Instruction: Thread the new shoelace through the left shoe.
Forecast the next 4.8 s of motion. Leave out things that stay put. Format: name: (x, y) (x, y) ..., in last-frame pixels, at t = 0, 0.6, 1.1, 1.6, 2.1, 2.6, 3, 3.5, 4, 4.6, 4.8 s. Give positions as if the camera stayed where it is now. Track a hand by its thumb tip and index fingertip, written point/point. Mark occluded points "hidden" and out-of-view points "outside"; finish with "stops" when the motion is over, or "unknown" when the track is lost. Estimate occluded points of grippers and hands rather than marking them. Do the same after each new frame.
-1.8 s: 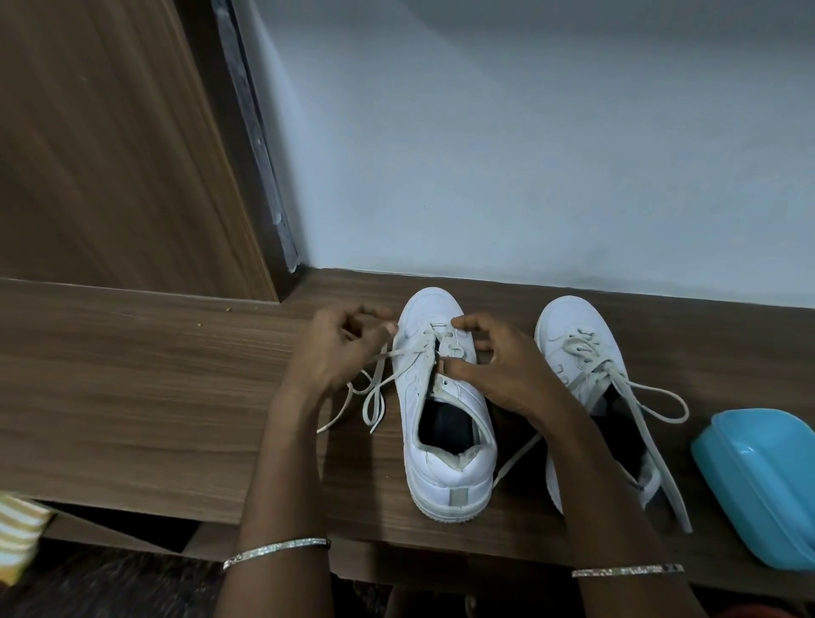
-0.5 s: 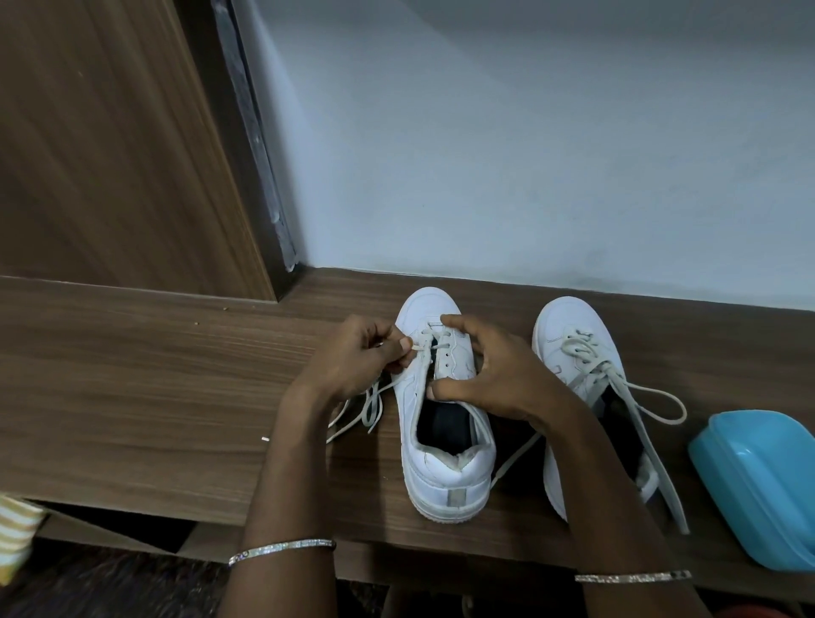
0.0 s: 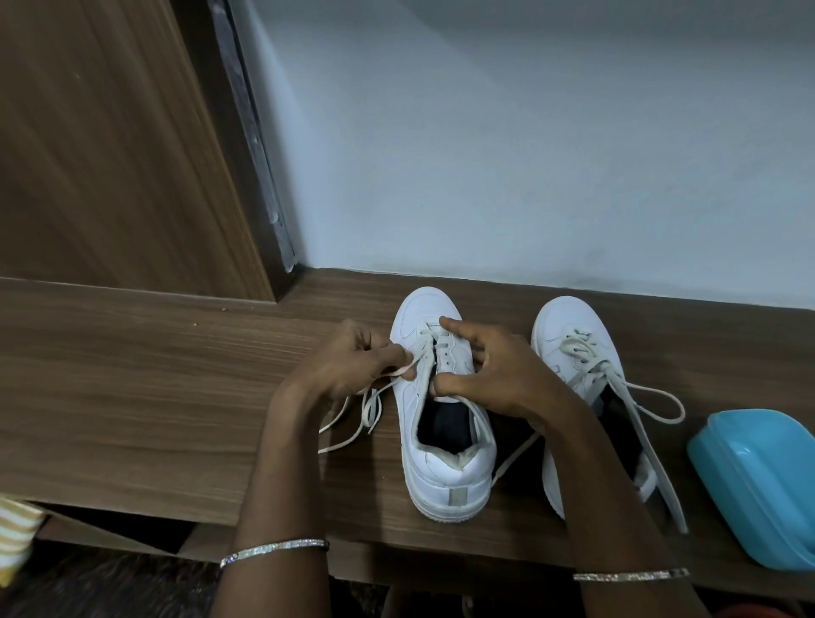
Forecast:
off-white shoelace: (388, 380) (388, 380) (385, 355) (397, 360) (407, 342) (413, 344) (380, 352) (413, 320) (387, 384) (408, 334) (410, 335)
left hand: (409, 350)/(410, 372) (400, 360)/(390, 371) (405, 305)/(419, 283) (398, 305)/(401, 285) (366, 335)/(367, 332) (424, 320)/(440, 313) (336, 314)/(357, 315) (444, 324)/(458, 306) (430, 322)/(426, 322) (435, 338)/(439, 336) (435, 343)/(440, 346)
right hand: (426, 388)/(437, 318) (440, 371)/(432, 350) (403, 325)/(407, 327) (434, 303)/(422, 318) (549, 263)/(523, 272) (435, 300)/(432, 340) (482, 306)/(465, 305) (442, 323)/(435, 317) (433, 398)/(447, 352) (457, 368)/(446, 352) (463, 367)/(448, 354)

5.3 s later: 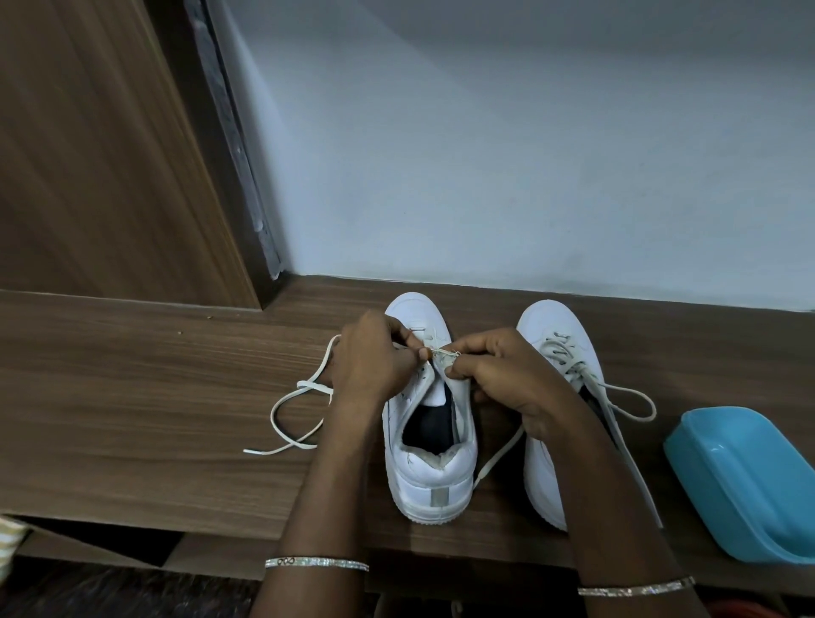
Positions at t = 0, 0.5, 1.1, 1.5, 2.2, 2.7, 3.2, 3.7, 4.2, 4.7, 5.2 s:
off-white shoelace: (316, 385) (311, 385) (301, 385) (434, 354) (423, 355) (456, 356) (428, 352) (456, 349) (433, 354) (444, 353) (449, 356)
left hand: (424, 352)/(419, 354) (425, 363)/(426, 361) (433, 364)/(423, 349) (439, 401)/(426, 327) (441, 407)/(432, 332) (436, 399)/(418, 324) (436, 398)/(414, 322) (434, 397)/(414, 320) (433, 396)/(415, 322) (419, 366)/(406, 335) (428, 386)/(407, 366)
right hand: (449, 370)/(433, 362) (441, 350)/(433, 362) (446, 347)/(438, 352) (502, 308)/(494, 314) (445, 348)/(446, 355) (521, 303)/(540, 323) (448, 341)/(450, 353) (525, 288)/(520, 315) (442, 353)/(448, 364) (474, 338)/(470, 357) (486, 304)/(493, 309)

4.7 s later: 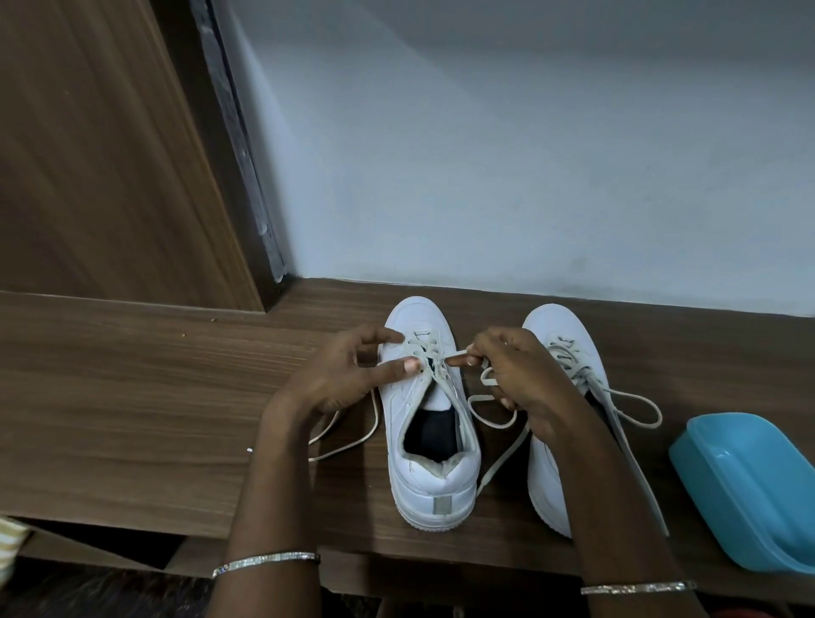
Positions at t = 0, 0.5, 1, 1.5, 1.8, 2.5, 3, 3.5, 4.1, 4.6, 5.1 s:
off-white shoelace: (448, 357) (453, 360) (431, 358) (426, 360) (423, 354) (449, 382) (442, 323) (430, 351) (430, 347) (424, 347) (425, 354)
left hand: (423, 371)/(410, 339) (433, 390)/(411, 370) (401, 362)/(392, 354) (394, 374)/(381, 374) (374, 300)/(388, 305) (364, 316)/(378, 313) (327, 351)/(343, 356) (428, 265)/(446, 264) (430, 321)/(434, 314) (413, 340)/(423, 341) (423, 349)/(419, 349)
right hand: (479, 342)/(475, 361) (490, 308)/(498, 313) (477, 330)/(478, 322) (455, 360)/(465, 361) (432, 316)/(433, 332) (501, 271)/(484, 304) (609, 268)/(578, 287) (438, 326)/(450, 332) (447, 325)/(457, 318) (433, 336)/(442, 321) (424, 402)/(440, 371)

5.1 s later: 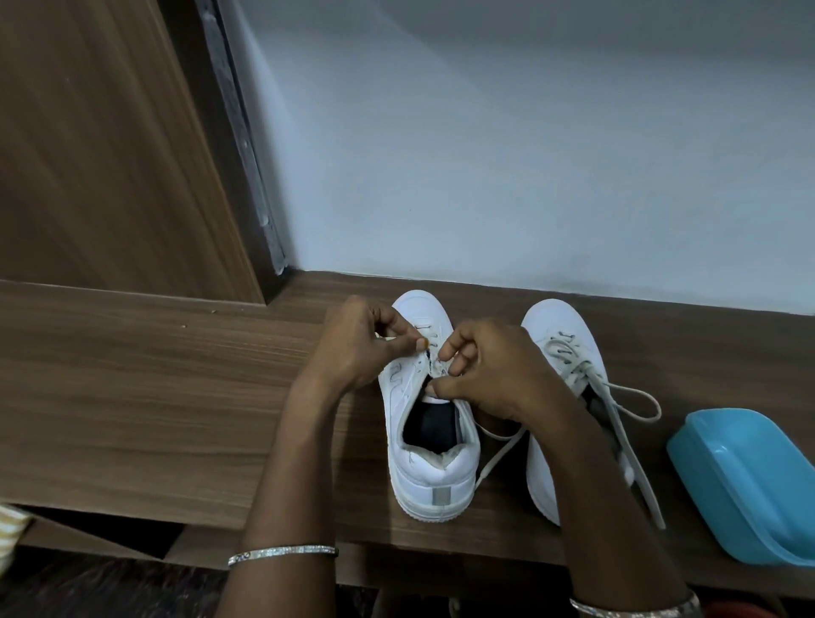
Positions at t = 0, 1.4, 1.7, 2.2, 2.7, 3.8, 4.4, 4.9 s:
off-white shoelace: (425, 347) (438, 352) (460, 353) (451, 364) (465, 357) (471, 372) (470, 358) (461, 362)
left hand: (424, 342)/(420, 342) (452, 368)/(438, 337) (452, 411)/(450, 339) (447, 406)/(447, 338) (453, 405)/(440, 335) (448, 398)/(432, 330) (452, 397)/(432, 329) (447, 389)/(438, 331)
right hand: (425, 395)/(441, 364) (458, 347)/(455, 355) (533, 303)/(524, 306) (461, 362)/(458, 357) (529, 356)/(517, 356) (533, 329)/(542, 348) (488, 348)/(491, 355) (454, 366)/(451, 357)

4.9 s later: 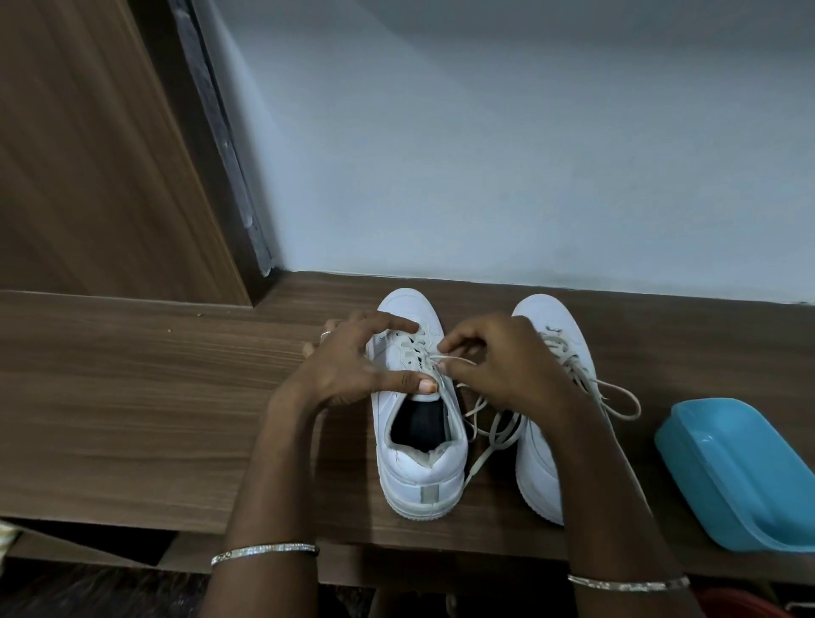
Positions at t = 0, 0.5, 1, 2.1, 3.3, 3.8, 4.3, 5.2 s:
off-white shoelace: (448, 359) (454, 365) (462, 376) (468, 363) (464, 369) (414, 362) stops
left hand: (434, 387)/(424, 329) (436, 381)/(425, 330) (445, 357)/(457, 326) (436, 323)/(438, 287) (429, 375)/(410, 364) (409, 385)/(403, 371) (394, 385)/(405, 371) (392, 384)/(401, 369)
right hand: (441, 364)/(439, 355) (456, 344)/(450, 345) (442, 323)/(451, 358) (473, 301)/(460, 299) (504, 279)/(500, 275) (414, 342)/(410, 341) (420, 364)/(423, 363) (426, 365)/(424, 365)

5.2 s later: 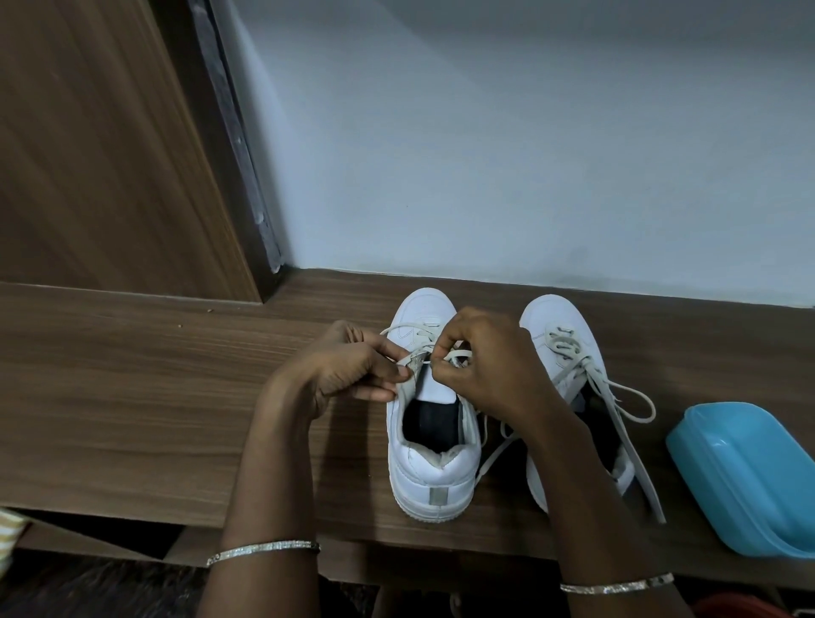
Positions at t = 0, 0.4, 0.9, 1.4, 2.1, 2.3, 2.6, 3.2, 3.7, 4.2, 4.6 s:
off-white shoelace: (424, 354) (423, 354) (423, 350) (404, 351) (418, 343) (405, 342) (383, 369) (376, 408) (378, 389) (369, 395) (372, 381)
left hand: (403, 382)/(412, 367) (407, 377)/(415, 367) (406, 357)/(413, 359) (351, 313)/(361, 321) (407, 347)/(391, 369) (392, 304)/(383, 329) (373, 310)/(343, 333) (365, 421)/(360, 426) (413, 361)/(416, 362) (368, 402)/(356, 413) (402, 360)/(402, 358)
right hand: (437, 363)/(435, 363) (435, 362)/(432, 360) (425, 359)/(425, 358) (431, 366)/(431, 356) (431, 362)/(442, 328) (430, 362)/(439, 331) (422, 365)/(434, 324) (421, 377)/(437, 329) (422, 380)/(437, 331) (421, 382)/(437, 331) (426, 359)/(436, 333)

